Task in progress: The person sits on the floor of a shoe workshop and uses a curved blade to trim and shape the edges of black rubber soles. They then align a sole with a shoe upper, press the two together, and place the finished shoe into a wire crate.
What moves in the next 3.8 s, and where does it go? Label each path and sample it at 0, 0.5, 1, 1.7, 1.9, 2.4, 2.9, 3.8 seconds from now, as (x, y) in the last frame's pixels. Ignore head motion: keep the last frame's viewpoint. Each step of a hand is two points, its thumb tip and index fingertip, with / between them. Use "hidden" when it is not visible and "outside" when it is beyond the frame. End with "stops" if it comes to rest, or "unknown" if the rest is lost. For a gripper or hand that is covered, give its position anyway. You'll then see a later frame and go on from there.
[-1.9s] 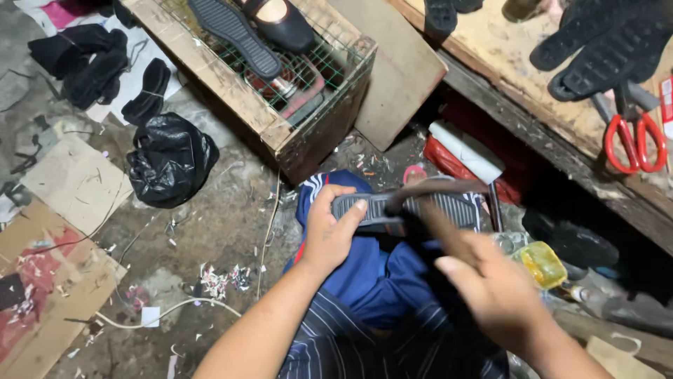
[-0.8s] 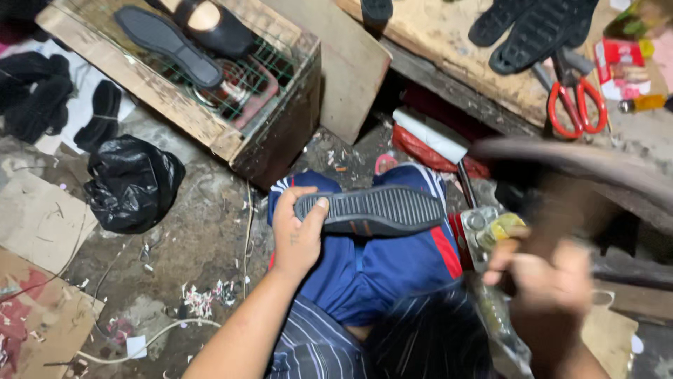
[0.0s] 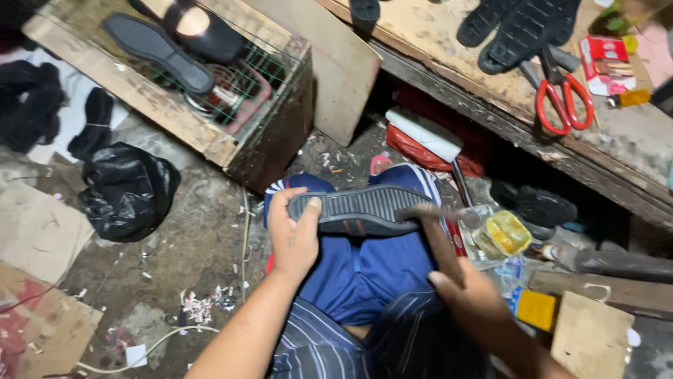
black strap shoe on a wooden last: (363, 212) (360, 207) (365, 212) (370, 215) (373, 214) (335, 238) (321, 262) (321, 249)
cobbler's hammer with wooden handle: (436, 234) (558, 199) (378, 236) (540, 224) (542, 230) (551, 252) (402, 240) (400, 245)
left hand: (315, 202)/(305, 193) (309, 206)/(297, 197) (316, 208)/(299, 196) (337, 247)/(314, 200) (339, 247)/(318, 199) (306, 223)/(299, 181) (303, 210)/(307, 192) (308, 202)/(308, 189)
right hand: (443, 284)/(446, 283) (462, 262)/(467, 264) (394, 275)/(415, 265) (513, 283)/(511, 270) (449, 267)/(441, 242) (528, 271)/(518, 260) (382, 257)/(385, 264) (368, 252)/(381, 247)

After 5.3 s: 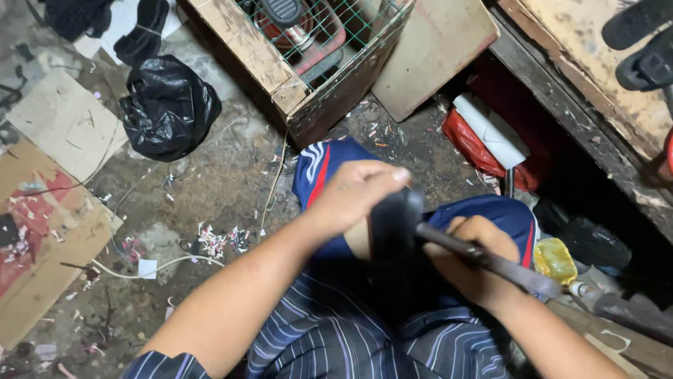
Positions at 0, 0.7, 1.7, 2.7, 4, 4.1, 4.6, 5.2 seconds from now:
black strap shoe on a wooden last: (389, 237) (395, 236) (515, 278) (452, 184) (456, 155) (445, 162) (365, 197) (358, 190)
cobbler's hammer with wooden handle: (475, 256) (487, 220) (617, 329) (522, 291) (491, 256) (474, 267) (454, 229) (439, 203)
left hand: (398, 175)/(406, 188) (420, 168)/(416, 185) (514, 305)/(526, 255) (457, 208)/(455, 185) (440, 225)/(426, 166) (420, 229)/(406, 161) (368, 134)/(373, 137) (350, 114)/(359, 138)
right hand: (426, 252)/(452, 253) (442, 214)/(466, 218) (547, 286)/(573, 297) (470, 270)/(495, 282) (453, 258)/(481, 235) (430, 265)/(458, 244) (426, 240)/(430, 241) (395, 219)/(403, 220)

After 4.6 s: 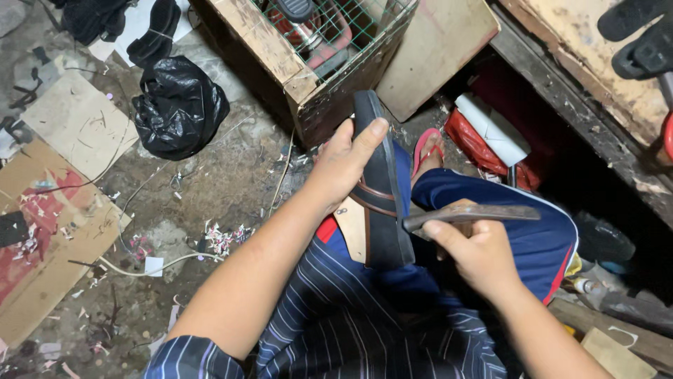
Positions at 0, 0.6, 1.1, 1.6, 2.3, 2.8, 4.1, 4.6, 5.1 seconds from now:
black strap shoe on a wooden last: (376, 184) (370, 179) (387, 231) (391, 216) (379, 217) (385, 221) (391, 224) (435, 188) (389, 192)
cobbler's hammer with wooden handle: (463, 216) (448, 188) (462, 246) (451, 212) (453, 233) (471, 225) (457, 156) (525, 188) (526, 238)
left hand: (380, 122)/(383, 128) (363, 105)/(370, 130) (376, 161)/(390, 174) (401, 169)/(400, 157) (369, 127)/(394, 156) (384, 138)/(396, 157) (383, 134)/(393, 164) (456, 231)/(439, 148) (437, 240)/(444, 184)
right hand: (435, 227)/(439, 228) (406, 204)/(414, 206) (424, 252)/(442, 252) (421, 249)/(433, 242) (410, 231)/(428, 228) (423, 230)/(442, 232) (423, 158)/(437, 169) (504, 209)/(495, 209) (484, 236)/(512, 235)

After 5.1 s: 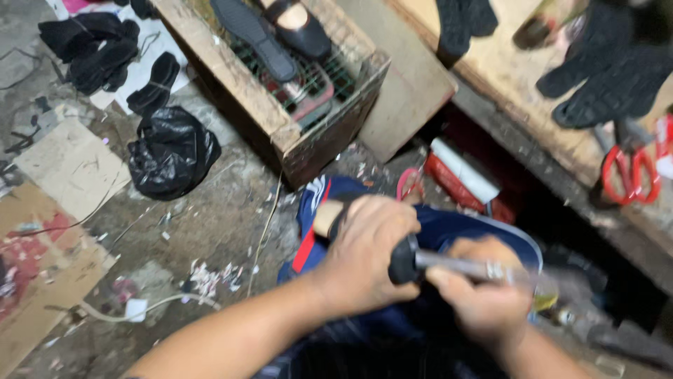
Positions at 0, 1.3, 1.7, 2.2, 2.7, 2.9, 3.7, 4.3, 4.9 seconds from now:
black strap shoe on a wooden last: (363, 232) (357, 206) (361, 197) (367, 201) (363, 200) (367, 191) (370, 196) (380, 185) (402, 225)
cobbler's hammer with wooden handle: (484, 272) (449, 290) (449, 284) (453, 262) (451, 295) (454, 273) (435, 200) (447, 252) (476, 250)
left hand: (408, 275)/(409, 225) (363, 212)/(385, 230) (371, 218)/(394, 237) (382, 225)/(390, 211) (373, 220)/(397, 241) (375, 214)/(399, 235) (379, 223)/(401, 237) (406, 238)/(418, 229) (372, 218)/(357, 194)
right hand: (448, 270)/(472, 269) (397, 298)/(416, 301) (409, 277)/(423, 288) (408, 267)/(434, 277) (408, 290)/(425, 301) (410, 266)/(426, 279) (406, 201)/(413, 207) (423, 265)/(424, 240) (478, 265)/(489, 247)

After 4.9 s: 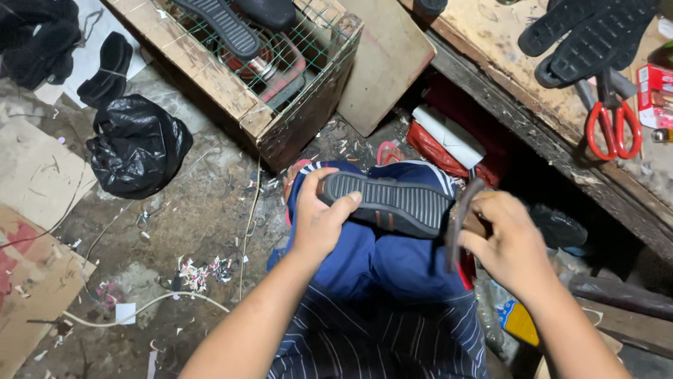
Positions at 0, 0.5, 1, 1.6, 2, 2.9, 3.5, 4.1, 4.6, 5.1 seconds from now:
black strap shoe on a wooden last: (387, 203) (382, 200) (395, 201) (396, 199) (401, 200) (403, 206) (403, 200) stops
cobbler's hammer with wooden handle: (463, 221) (425, 193) (459, 203) (425, 215) (606, 221) (585, 227) (492, 248) (447, 234) (612, 343) (405, 212)
left hand: (355, 198)/(338, 175) (354, 206)/(333, 179) (357, 205)/(336, 180) (360, 200)/(340, 173) (383, 229)/(384, 187) (404, 230)/(440, 178) (403, 218)/(441, 172) (395, 226)/(405, 157) (366, 219)/(359, 179) (372, 219)/(362, 178)
right hand: (466, 236)/(476, 216) (413, 220)/(414, 206) (444, 255)/(448, 220) (434, 259)/(437, 249) (513, 272)/(514, 250) (534, 278)/(520, 279) (479, 290)/(481, 284) (446, 280)/(466, 277) (489, 295)/(488, 276) (404, 253)/(415, 248)

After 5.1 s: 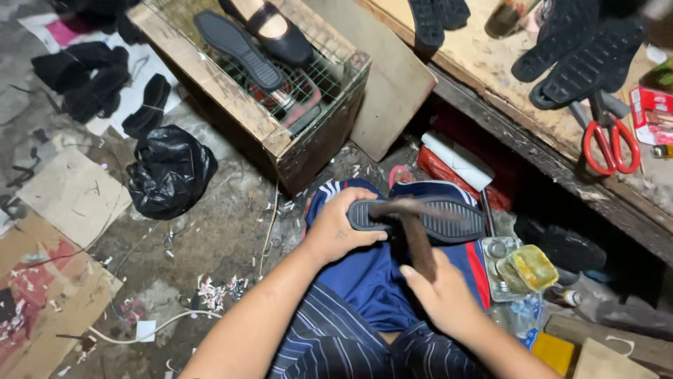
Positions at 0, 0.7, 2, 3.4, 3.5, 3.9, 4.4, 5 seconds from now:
black strap shoe on a wooden last: (415, 219) (366, 262) (354, 258) (345, 261) stops
cobbler's hammer with wooden handle: (415, 232) (458, 243) (411, 236) (397, 260) (395, 261) (381, 246) (383, 242) (384, 257)
left hand: (383, 238)/(373, 199) (378, 217)/(381, 200) (353, 209)/(353, 199) (345, 192)/(350, 206) stops
right hand: (415, 271)/(426, 267) (434, 258)/(437, 256) (384, 253)/(399, 258) (376, 259)/(378, 230) (374, 260)/(374, 233) (375, 253)/(370, 225) (369, 237)/(366, 210) (384, 268)/(376, 240)

